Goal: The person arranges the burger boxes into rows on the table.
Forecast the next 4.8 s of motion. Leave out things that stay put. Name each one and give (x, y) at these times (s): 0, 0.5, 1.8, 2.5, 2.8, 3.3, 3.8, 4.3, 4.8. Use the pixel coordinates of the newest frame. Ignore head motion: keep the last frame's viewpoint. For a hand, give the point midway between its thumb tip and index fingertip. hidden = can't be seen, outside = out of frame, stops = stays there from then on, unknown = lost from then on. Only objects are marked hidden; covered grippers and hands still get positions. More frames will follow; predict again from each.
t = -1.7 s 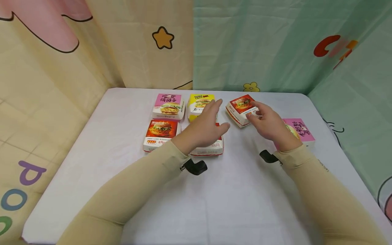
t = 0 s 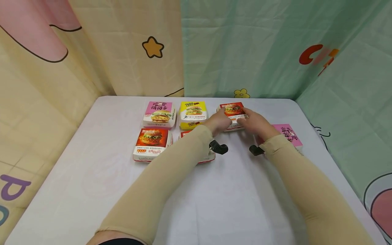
pink and white burger box: (284, 139) (284, 139) (284, 139) (284, 139) (284, 139) (280, 139) (273, 142) (255, 145) (242, 146)
left hand: (227, 115) (226, 114) (225, 113) (224, 111) (227, 110) (247, 123) (252, 139) (244, 142) (232, 140)

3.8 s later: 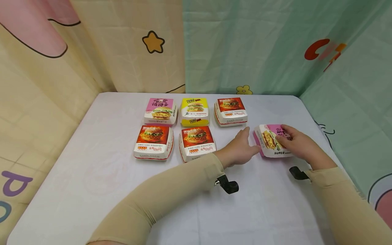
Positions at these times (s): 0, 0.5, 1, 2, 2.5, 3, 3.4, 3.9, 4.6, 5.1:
pink and white burger box: (276, 140) (258, 143) (244, 143) (241, 143) (239, 144) stops
left hand: (254, 137) (246, 140) (234, 138) (231, 138) stops
right hand: (279, 130) (259, 135) (249, 138) (247, 139) (246, 139) (245, 138) (245, 137) (245, 136) (256, 127) (252, 128)

